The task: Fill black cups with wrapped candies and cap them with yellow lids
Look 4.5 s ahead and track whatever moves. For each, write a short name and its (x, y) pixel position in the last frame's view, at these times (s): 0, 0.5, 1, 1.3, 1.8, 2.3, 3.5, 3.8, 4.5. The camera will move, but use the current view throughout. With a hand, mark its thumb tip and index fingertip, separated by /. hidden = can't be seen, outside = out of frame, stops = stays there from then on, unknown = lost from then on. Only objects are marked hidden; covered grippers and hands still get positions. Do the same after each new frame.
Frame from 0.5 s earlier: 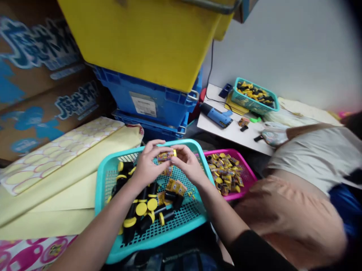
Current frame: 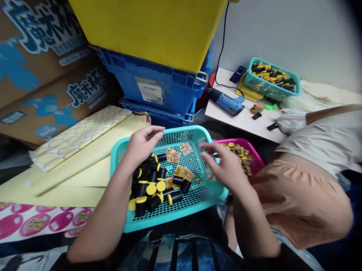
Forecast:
black cup with yellow lid: hidden hidden hidden hidden (172, 157) (181, 133) (177, 139) stops
orange printed wrapper: (173, 156) (174, 154) (173, 138) (168, 135) (166, 136) (166, 134) (167, 138) (167, 138) (168, 141)
left hand: (163, 133)/(164, 129) (170, 157)/(173, 150) (177, 144)/(172, 139) (168, 135)/(166, 132) (166, 132)/(165, 131) (163, 129)/(165, 131) (176, 140)/(174, 135) (177, 141)/(174, 135) (180, 145)/(177, 137)
right hand: (205, 153)/(206, 147) (174, 154)/(177, 149) (177, 141)/(178, 145) (167, 161)/(166, 165) (173, 163)/(168, 156) (183, 138)/(185, 132) (181, 134)/(171, 133) (179, 135)/(170, 136) (179, 138)/(172, 139)

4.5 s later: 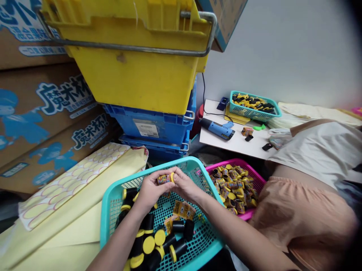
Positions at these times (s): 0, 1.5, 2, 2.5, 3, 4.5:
orange printed wrapper: hidden hidden hidden (172, 185) (169, 178) (150, 169)
left hand: (175, 183)/(172, 173) (162, 168)/(161, 159) (167, 179)/(170, 177) (173, 183)/(171, 175) (165, 176)/(166, 175) (154, 169)/(151, 164)
right hand: (174, 176)/(168, 175) (230, 174)/(226, 165) (179, 202)/(180, 199) (176, 192)/(178, 191) (175, 180)/(179, 184) unknown

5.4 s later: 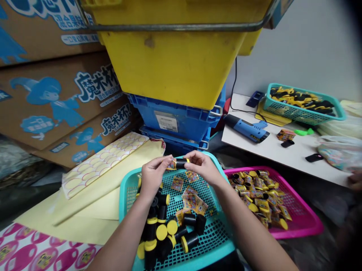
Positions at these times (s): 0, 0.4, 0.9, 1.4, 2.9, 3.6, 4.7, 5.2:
black cup with yellow lid: (182, 163) (180, 164) (179, 168) (238, 178) hidden hidden hidden hidden
orange printed wrapper: (171, 164) (170, 164) (173, 169) (228, 176) hidden hidden hidden hidden
black cup with yellow lid: hidden hidden hidden hidden hidden (194, 159) (187, 168) (187, 171)
orange printed wrapper: (178, 184) (178, 184) (178, 184) (178, 184) (176, 162) (172, 163) (174, 168) (174, 168)
left hand: (170, 158)/(171, 157) (179, 170)/(176, 160) (183, 175)/(180, 164) (184, 169)/(183, 160) (177, 164)/(174, 155) (173, 159)/(172, 157) (174, 162)/(175, 159) (173, 162)/(175, 159)
right hand: (184, 166)/(185, 160) (181, 169)/(180, 159) (183, 165)/(176, 164) (238, 182)/(234, 170) (181, 166)/(182, 163) (199, 162)/(197, 156) (192, 167)/(188, 164) (192, 169)/(187, 165)

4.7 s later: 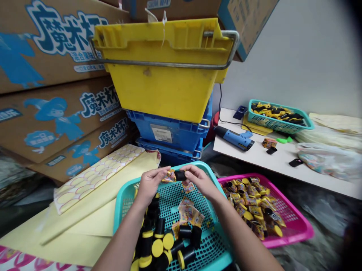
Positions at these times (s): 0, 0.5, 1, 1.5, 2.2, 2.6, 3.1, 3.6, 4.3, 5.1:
black cup with yellow lid: (180, 175) (180, 178) (180, 173) (191, 182) (191, 191) (192, 186) (179, 170) (173, 164) (178, 157) (186, 155)
black cup with yellow lid: hidden hidden hidden hidden hidden hidden hidden hidden (185, 161) (194, 165)
left hand: (168, 170)/(169, 167) (167, 169)/(169, 168) (167, 169)/(169, 167) (178, 184)/(181, 181) (172, 210)/(175, 204) (159, 208)/(160, 198) (178, 175)/(182, 167) (172, 157)/(174, 161) (176, 156)/(178, 152) (180, 172)/(181, 177)
right hand: (185, 173)/(181, 171) (185, 175)/(180, 173) (183, 177)/(183, 171) (192, 174)/(187, 174) (179, 180)/(179, 185) (185, 173)/(182, 180) (178, 167)/(182, 171) (178, 163)/(175, 166) (176, 163)/(178, 155) (189, 152)/(186, 153)

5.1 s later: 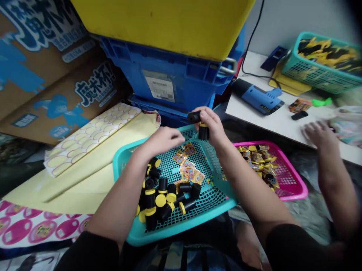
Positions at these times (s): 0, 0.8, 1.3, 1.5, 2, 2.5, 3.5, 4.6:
black cup with yellow lid: (195, 117) (193, 121) (192, 119) (192, 118) (187, 122) (184, 126) (184, 124) (193, 116)
black cup with yellow lid: (204, 131) (203, 134) (205, 135) (205, 135) (203, 136) (201, 141) (197, 141) (204, 134)
orange printed wrapper: (180, 157) (184, 145) (176, 123) (176, 123) (173, 125) (170, 127) (170, 123) hidden
left hand: (184, 139)/(184, 144) (185, 148)/(185, 141) (175, 123)/(177, 118) (175, 124)/(177, 117) (173, 123)/(175, 118) (171, 122)/(174, 119) (169, 119)/(173, 116) (192, 151)/(189, 151)
right hand: (200, 112)/(194, 114) (197, 116)/(191, 117) (196, 118)/(193, 115) (197, 118)/(193, 114) (193, 120)/(189, 118) (187, 130)/(187, 124) (184, 131)/(189, 123) (199, 117)/(199, 115)

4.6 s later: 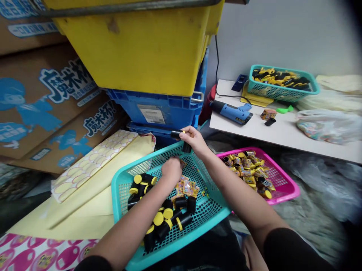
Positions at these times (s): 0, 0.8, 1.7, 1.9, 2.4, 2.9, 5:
black cup with yellow lid: (176, 135) (173, 140) (171, 141) (177, 136) (168, 147) (169, 143) hidden
black cup with yellow lid: (187, 147) (185, 152) (183, 152) (186, 148) (182, 157) (180, 155) hidden
orange printed wrapper: (180, 163) (162, 147) (160, 145) (162, 145) (159, 148) (163, 146) hidden
left hand: (184, 164)/(182, 164) (165, 146)/(161, 138) (159, 139)/(162, 140) (161, 140)/(163, 140) (161, 140)/(163, 140) (171, 149)/(168, 141) (237, 173)/(241, 161)
right hand: (180, 134)/(182, 133) (176, 142)/(175, 136) (175, 145)/(172, 137) (177, 140)/(175, 134) (170, 150)/(170, 144) (172, 141)/(165, 136) (169, 155)/(167, 152)

